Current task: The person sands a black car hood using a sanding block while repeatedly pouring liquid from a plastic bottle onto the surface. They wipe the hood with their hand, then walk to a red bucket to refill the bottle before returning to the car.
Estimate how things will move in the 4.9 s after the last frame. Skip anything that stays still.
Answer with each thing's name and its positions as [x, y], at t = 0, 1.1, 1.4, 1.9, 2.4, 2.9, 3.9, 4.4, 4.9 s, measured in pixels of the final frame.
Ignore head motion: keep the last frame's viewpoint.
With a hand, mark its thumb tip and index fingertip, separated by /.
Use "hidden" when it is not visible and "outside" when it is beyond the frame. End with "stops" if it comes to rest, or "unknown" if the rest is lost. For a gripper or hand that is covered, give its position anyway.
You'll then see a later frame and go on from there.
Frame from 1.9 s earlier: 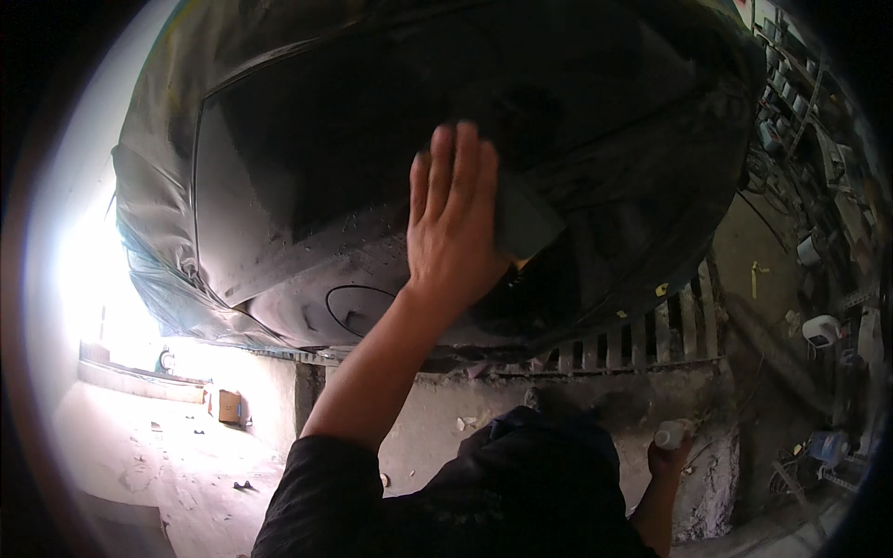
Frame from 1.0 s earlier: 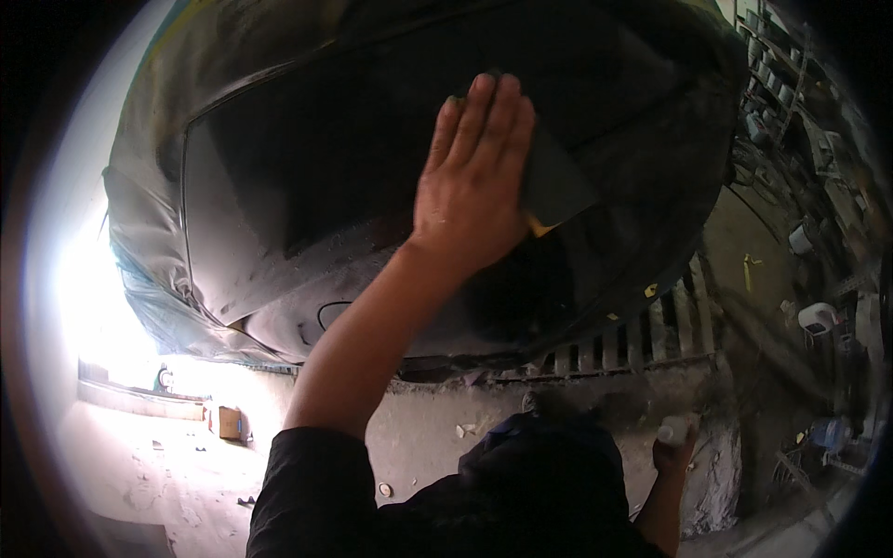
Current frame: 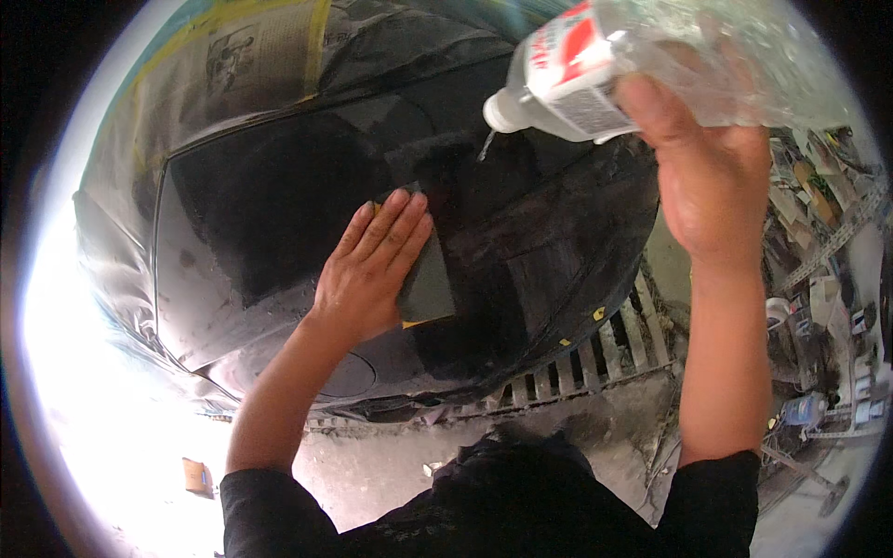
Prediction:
sanding block with dark sandpaper: [416, 268] [469, 253] [491, 239] [479, 249] [451, 244] [498, 228] [451, 264] [476, 217] [456, 256]
clear plastic bottle with red and white label: [656, 70] [568, 63] [553, 69] [589, 73] [645, 72] [597, 72] [548, 90] [542, 78] [554, 86]
left hand: [421, 284]/[433, 213] [457, 262]/[476, 197] [464, 251]/[494, 184] [458, 248]/[493, 191] [430, 255]/[464, 191] [476, 232]/[501, 170] [434, 275]/[433, 212] [459, 239]/[451, 172] [458, 271]/[437, 199]
right hand: [650, 88]/[657, 19] [575, 73]/[598, 12] [556, 83]/[588, 20] [599, 80]/[621, 25] [637, 84]/[670, 35] [594, 83]/[621, 28] [516, 80]/[588, 14] [561, 76]/[561, 24] [563, 95]/[575, 33]

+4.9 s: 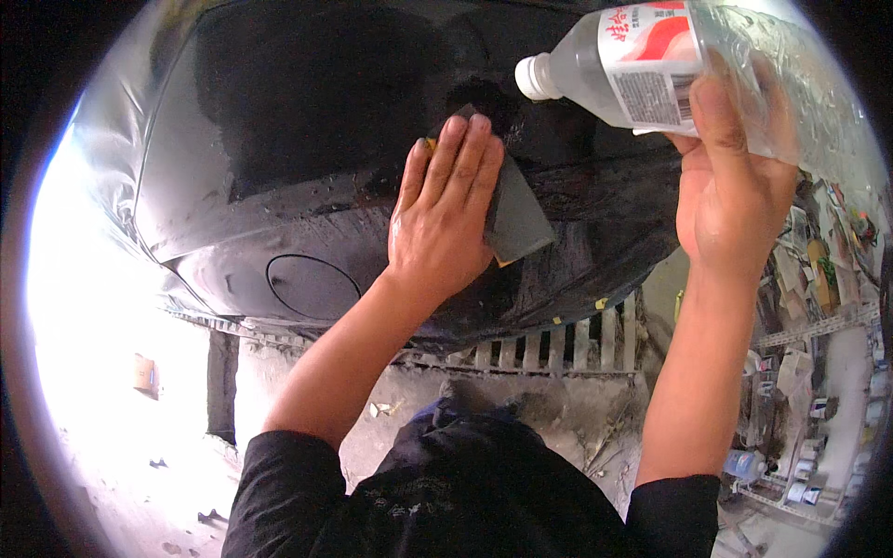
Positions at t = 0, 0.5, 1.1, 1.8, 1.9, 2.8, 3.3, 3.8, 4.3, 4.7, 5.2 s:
sanding block with dark sandpaper: [500, 198] [525, 161] [522, 167] [515, 170] [489, 206] [312, 353] [447, 349] [545, 383] [403, 411] [372, 427] [370, 443]
clear plastic bottle with red and white label: [695, 75] [687, 69] [681, 68] [711, 76] [722, 84] [763, 195] [628, 379] [562, 369] [414, 426] [383, 425] [387, 446]
left hand: [492, 215]/[502, 131] [498, 184]/[512, 100] [502, 177]/[521, 104] [485, 193]/[513, 125] [476, 200]/[504, 134] [311, 348]/[312, 339] [465, 365]/[471, 363] [552, 388]/[560, 379] [403, 409]/[405, 403] [374, 423]/[373, 423] [369, 436]/[371, 441]
right hand: [713, 90]/[726, 44] [710, 85]/[713, 39] [706, 85]/[703, 37] [733, 96]/[730, 51] [742, 96]/[740, 51] [798, 230]/[793, 183] [653, 382]/[634, 368] [578, 365]/[541, 369] [529, 372]/[539, 313] [495, 236]/[458, 156] [530, 236]/[508, 157]

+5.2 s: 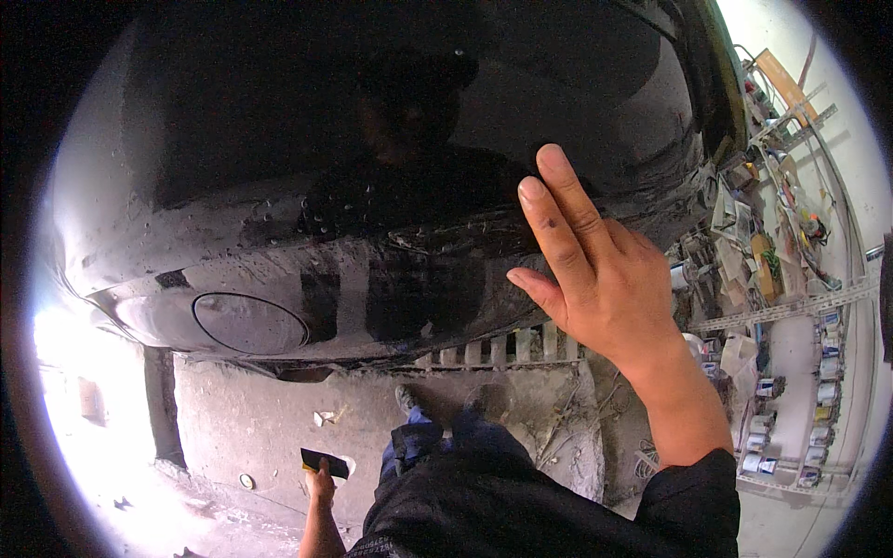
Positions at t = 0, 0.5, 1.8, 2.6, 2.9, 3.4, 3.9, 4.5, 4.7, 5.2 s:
sanding block with dark sandpaper: [325, 463] [323, 462] [329, 459] [330, 462] [332, 461] [339, 466] [339, 462] [336, 459] [334, 456] [337, 449]
clear plastic bottle with red and white label: [343, 465] [348, 464] [349, 452] [351, 460] [351, 458] [357, 471] [357, 459] [353, 457] [352, 455] [324, 444]
left hand: [323, 457]/[325, 460] [322, 456]/[318, 455] [328, 455]/[327, 453] [328, 459]/[330, 458] [330, 459]/[331, 459] [338, 464]/[337, 466] [337, 460]/[336, 460] [334, 453]/[329, 452] [331, 451]/[330, 452] [341, 447]/[335, 445]
right hand: [526, 273]/[522, 184] [548, 248]/[568, 161] [624, 230]/[675, 153] [481, 273]/[518, 163] [450, 287]/[493, 163] [479, 278]/[509, 167] [278, 308]/[228, 209] [328, 296]/[302, 178] [303, 289]/[271, 180] [532, 307]/[581, 238]

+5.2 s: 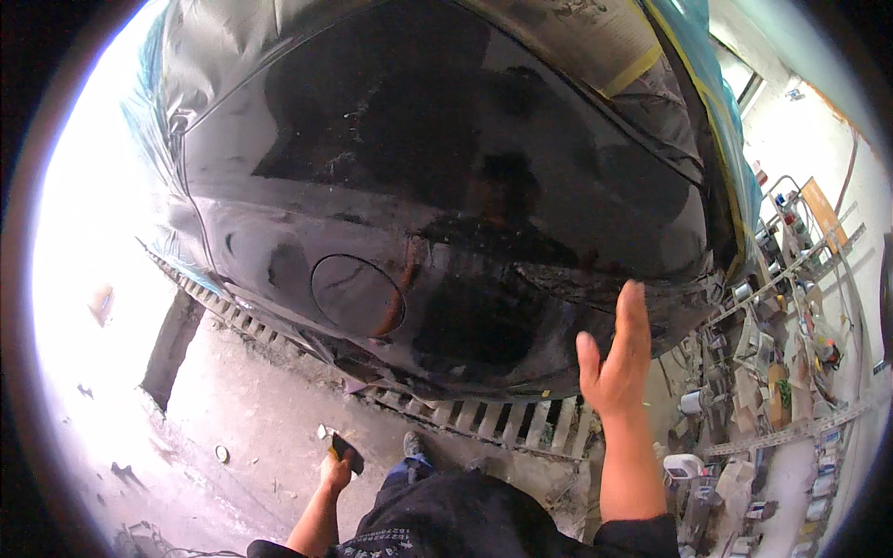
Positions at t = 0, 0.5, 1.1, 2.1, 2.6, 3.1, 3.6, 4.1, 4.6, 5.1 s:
sanding block with dark sandpaper: [345, 452] [457, 450] [629, 457] [551, 244] [543, 251] [575, 271] [561, 271] [560, 272] [559, 281] [550, 276]
clear plastic bottle with red and white label: [335, 442] [479, 429] [654, 436] [706, 166] [698, 160] [716, 187] [740, 222] [747, 235] [744, 218] [744, 230]
left hand: [350, 450]/[343, 448] [473, 461]/[474, 436] [633, 470]/[638, 463] [534, 242]/[579, 211] [528, 243]/[579, 218] [551, 258]/[604, 241] [546, 262]/[602, 243] [541, 262]/[595, 239] [545, 284]/[585, 240] [534, 282]/[571, 227]
right hand: [580, 336]/[619, 293] [508, 442]/[496, 435] [680, 466]/[655, 406] [688, 172]/[703, 131] [692, 162]/[701, 132] [713, 189]/[716, 157] [728, 222]/[741, 189] [736, 236]/[746, 203] [742, 229]/[744, 192] [741, 242]/[746, 203]

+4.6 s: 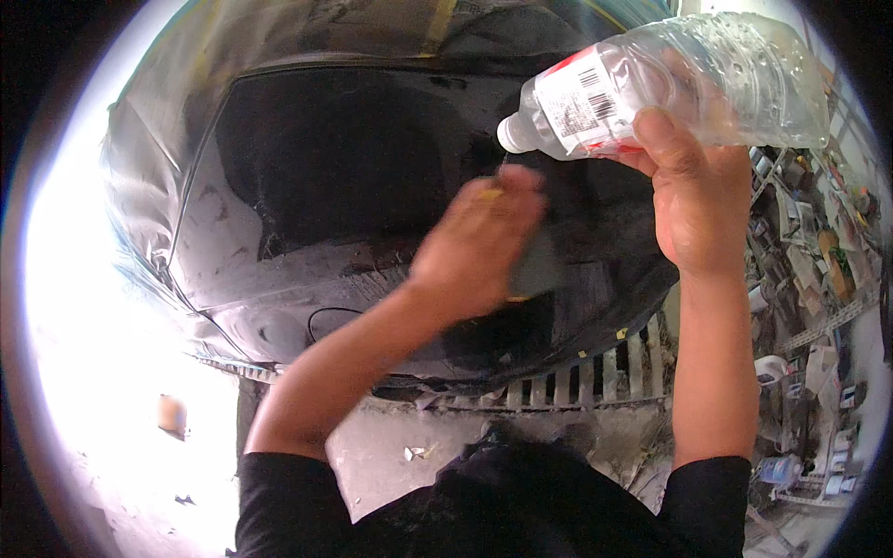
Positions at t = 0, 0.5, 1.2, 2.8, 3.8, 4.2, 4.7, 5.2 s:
sanding block with dark sandpaper: [519, 251] [507, 250] [501, 244] [482, 242] [468, 229] [537, 224] [380, 222] [437, 193]
clear plastic bottle with red and white label: [661, 89] [676, 104] [661, 108] [659, 104] [630, 100] [608, 68] [514, 46] [567, 43]
left hand: [508, 259]/[527, 198] [496, 262]/[505, 192] [493, 261]/[508, 190] [476, 274]/[493, 189] [473, 248]/[457, 174] [540, 239]/[505, 169] [403, 222]/[333, 201] [453, 202]/[384, 158]
right hand: [651, 106]/[654, 57] [668, 122]/[670, 69] [656, 121]/[651, 63] [697, 117]/[671, 46] [661, 102]/[638, 59] [630, 74]/[618, 27] [517, 50]/[518, 8] [576, 44]/[569, 10]

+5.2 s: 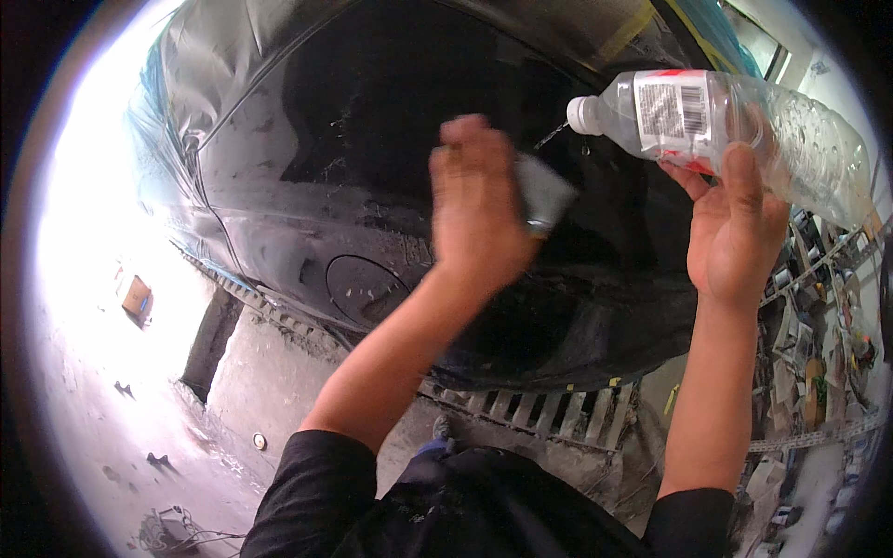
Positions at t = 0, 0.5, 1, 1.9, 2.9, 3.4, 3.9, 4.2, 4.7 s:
sanding block with dark sandpaper: [525, 190] [505, 171] [418, 139] [490, 128] [589, 218] [590, 226] [588, 226] [482, 133] [571, 205]
clear plastic bottle with red and white label: [723, 131] [723, 149] [718, 149] [690, 100] [694, 136] [718, 162] [715, 120] [744, 116] [759, 178]
left hand: [533, 205]/[491, 134] [512, 191]/[477, 117] [445, 145]/[392, 100] [503, 147]/[458, 84] [564, 216]/[554, 147] [579, 252]/[586, 169] [581, 242]/[582, 167] [494, 156]/[457, 94] [555, 217]/[558, 140]
right hand: [741, 144]/[729, 100] [737, 164]/[734, 116] [734, 168]/[727, 112] [707, 117]/[707, 64] [705, 152]/[712, 100] [729, 190]/[724, 134] [719, 138]/[721, 90] [739, 126]/[738, 71] [767, 196]/[773, 145]

